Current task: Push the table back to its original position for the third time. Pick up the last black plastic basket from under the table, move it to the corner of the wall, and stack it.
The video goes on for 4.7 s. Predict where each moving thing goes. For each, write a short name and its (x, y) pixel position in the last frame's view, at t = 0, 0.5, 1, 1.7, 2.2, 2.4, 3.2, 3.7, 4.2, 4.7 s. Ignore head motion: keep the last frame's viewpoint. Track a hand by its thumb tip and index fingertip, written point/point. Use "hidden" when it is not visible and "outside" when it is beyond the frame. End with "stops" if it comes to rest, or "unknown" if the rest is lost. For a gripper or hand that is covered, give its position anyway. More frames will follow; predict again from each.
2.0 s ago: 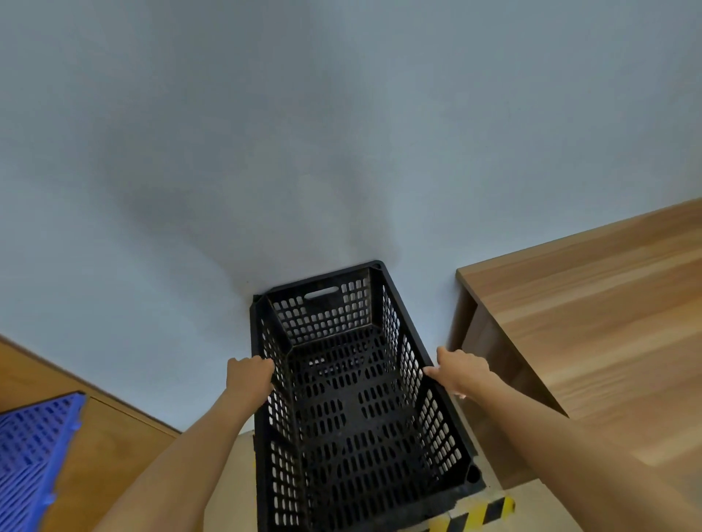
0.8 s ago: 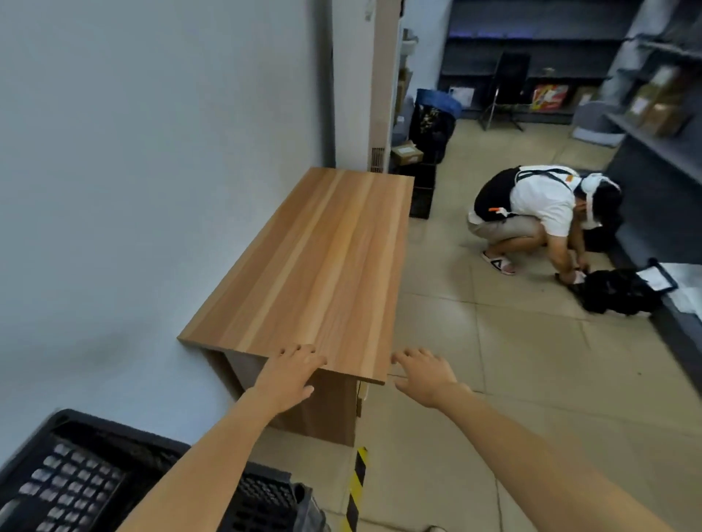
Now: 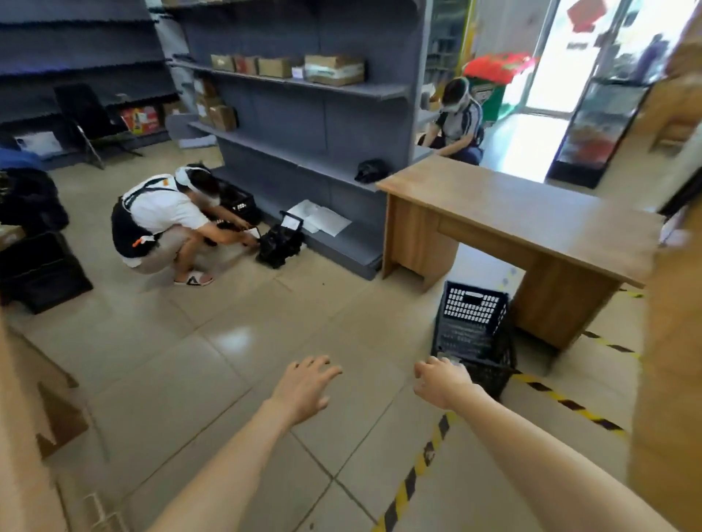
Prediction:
black plastic basket with white label: (474, 338) (474, 338) (474, 338) (474, 338) (474, 338) (474, 338) (474, 338) (472, 336) (471, 344) (467, 351)
left hand: (329, 395)/(341, 363) (478, 366)/(490, 343) (507, 303)/(516, 290) (545, 264)/(542, 258) (510, 250)/(509, 246) (494, 244)/(493, 241) (480, 278)/(471, 276) (464, 306)/(450, 301) (464, 315)/(440, 315) (454, 319)/(440, 330)
right hand: (414, 384)/(418, 373) (568, 385)/(567, 378) (582, 307)/(584, 305) (612, 264)/(614, 271) (554, 246)/(558, 249) (538, 237)/(543, 240) (520, 297)/(529, 296) (508, 321)/(517, 329) (505, 315)/(513, 331) (500, 314)/(511, 325)

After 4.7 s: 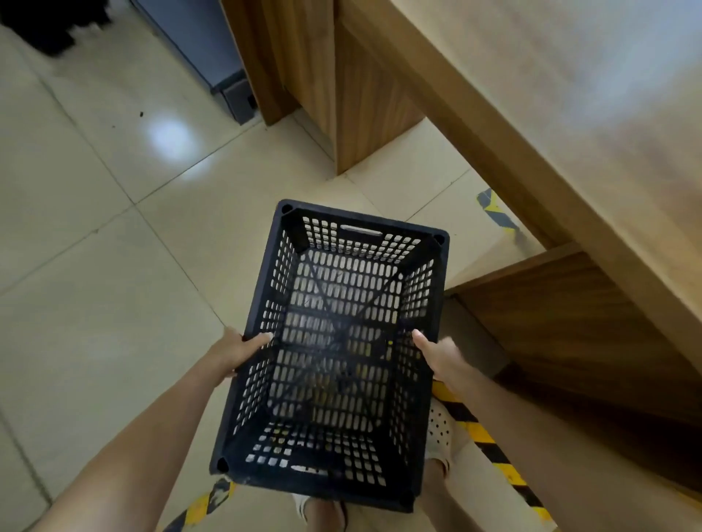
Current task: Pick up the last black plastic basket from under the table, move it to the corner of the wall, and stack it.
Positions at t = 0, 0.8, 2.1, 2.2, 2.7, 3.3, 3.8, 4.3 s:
black plastic basket with white label: (332, 351) (5, 450) hidden hidden hidden hidden hidden hidden
right hand: (408, 328)/(429, 346) outside unknown

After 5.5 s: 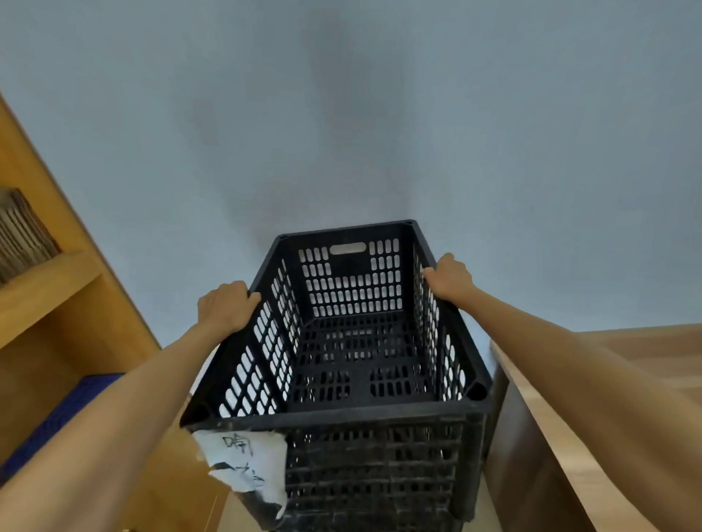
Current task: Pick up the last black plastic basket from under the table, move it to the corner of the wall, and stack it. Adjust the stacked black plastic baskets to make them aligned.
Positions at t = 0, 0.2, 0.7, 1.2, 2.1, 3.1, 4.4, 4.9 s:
black plastic basket with white label: (346, 367) (375, 363) (342, 366) (350, 370) (363, 355) (412, 366) (451, 352) (472, 367)
black plastic basket: (367, 510) (367, 510) (367, 510) (367, 510) (367, 510) (367, 510) (483, 450) (493, 476)
black plastic basket: hidden hidden hidden hidden hidden hidden (583, 469) (618, 505)
black plastic basket: hidden hidden hidden hidden hidden hidden (567, 502) outside
left hand: (255, 290)/(240, 304) (281, 290)/(269, 304) (255, 293)/(243, 306) (258, 292)/(249, 304) (350, 325)/(324, 310) (493, 335)/(439, 344) (465, 337)/(444, 352) (448, 400)/(424, 440)
right hand: (430, 269)/(442, 267) (454, 272)/(466, 272) (429, 280)/(440, 281) (433, 277)/(446, 276) (442, 263)/(424, 251) (491, 307)/(466, 269) (471, 315)/(430, 293) (490, 361)/(432, 326)

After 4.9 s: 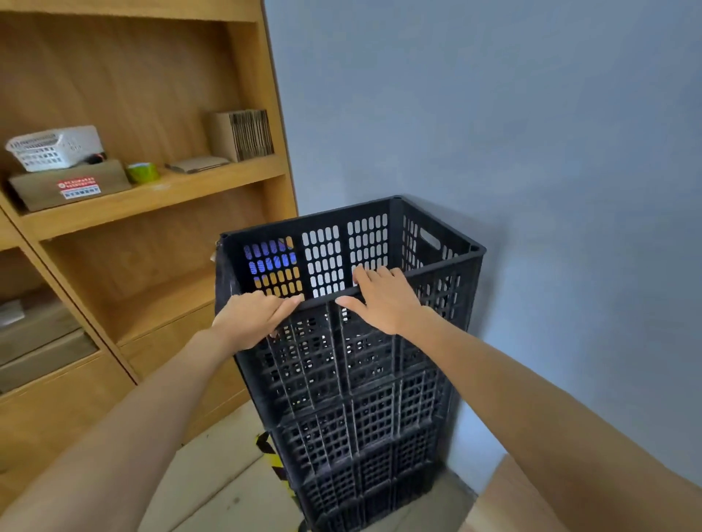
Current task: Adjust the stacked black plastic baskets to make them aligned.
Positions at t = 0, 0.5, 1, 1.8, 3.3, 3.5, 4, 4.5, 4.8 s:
black plastic basket with white label: (349, 307) (350, 304) (334, 302) (281, 301) (257, 291) (273, 282) (293, 276) (320, 279) (324, 273)
black plastic basket: (362, 422) (367, 423) (356, 425) (335, 431) (320, 421) (329, 411) (338, 414) (358, 416) (361, 411)
black plastic basket: (367, 472) (367, 466) (333, 464) (246, 455) (191, 417) (207, 403) (231, 393) (259, 393) (270, 383)
black plastic basket: (373, 505) (370, 493) (331, 492) (229, 480) (171, 434) (190, 419) (213, 405) (240, 404) (251, 391)
left hand: (294, 296)/(278, 312) (320, 291)/(301, 322) (300, 290)/(278, 315) (232, 279)/(217, 305) (225, 257)/(214, 276) (241, 244)/(231, 262) (257, 236)/(242, 255) (283, 248)/(266, 267) (292, 242)/(275, 261)
right hand: (340, 298)/(360, 273) (385, 282)/(397, 277) (364, 282)/(386, 284) (300, 293)/(338, 302) (260, 290)/(293, 308) (266, 285)/(291, 303) (286, 298)/(306, 286) (329, 298)/(357, 285) (339, 292)/(365, 278)

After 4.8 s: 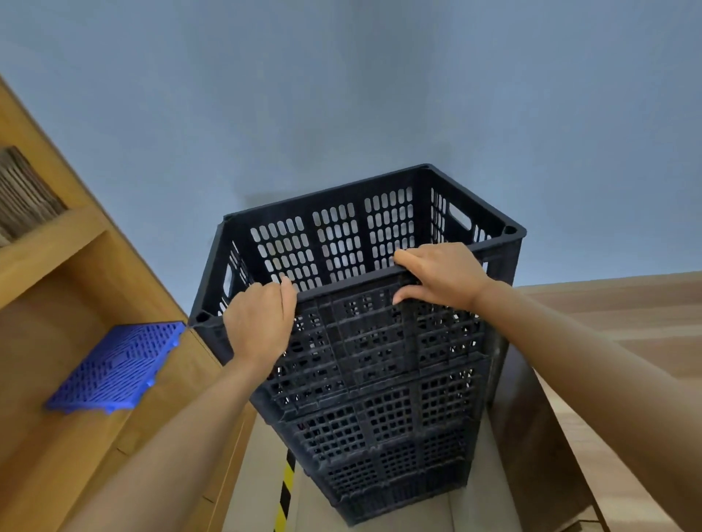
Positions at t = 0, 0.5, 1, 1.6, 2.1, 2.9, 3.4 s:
black plastic basket with white label: (356, 291) (334, 290) (297, 277) (307, 272) (306, 286) (311, 274) (314, 274)
black plastic basket: (384, 417) (347, 413) (300, 394) (301, 387) (302, 407) (310, 388) (315, 394)
black plastic basket: (395, 463) (351, 455) (299, 433) (297, 425) (296, 452) (309, 431) (313, 435)
black plastic basket: (403, 494) (351, 487) (299, 458) (295, 449) (293, 480) (306, 457) (311, 461)
left hand: (281, 281)/(278, 319) (269, 277)/(261, 313) (226, 255)/(220, 283) (247, 253)/(241, 285) (241, 268)/(233, 300) (248, 256)/(237, 288) (255, 251)/(253, 274)
right hand: (389, 299)/(405, 267) (373, 300)/(398, 273) (321, 299)/(342, 275) (333, 287)/(359, 263) (338, 301)/(361, 278) (335, 287)/(363, 266) (327, 249)/(353, 261)

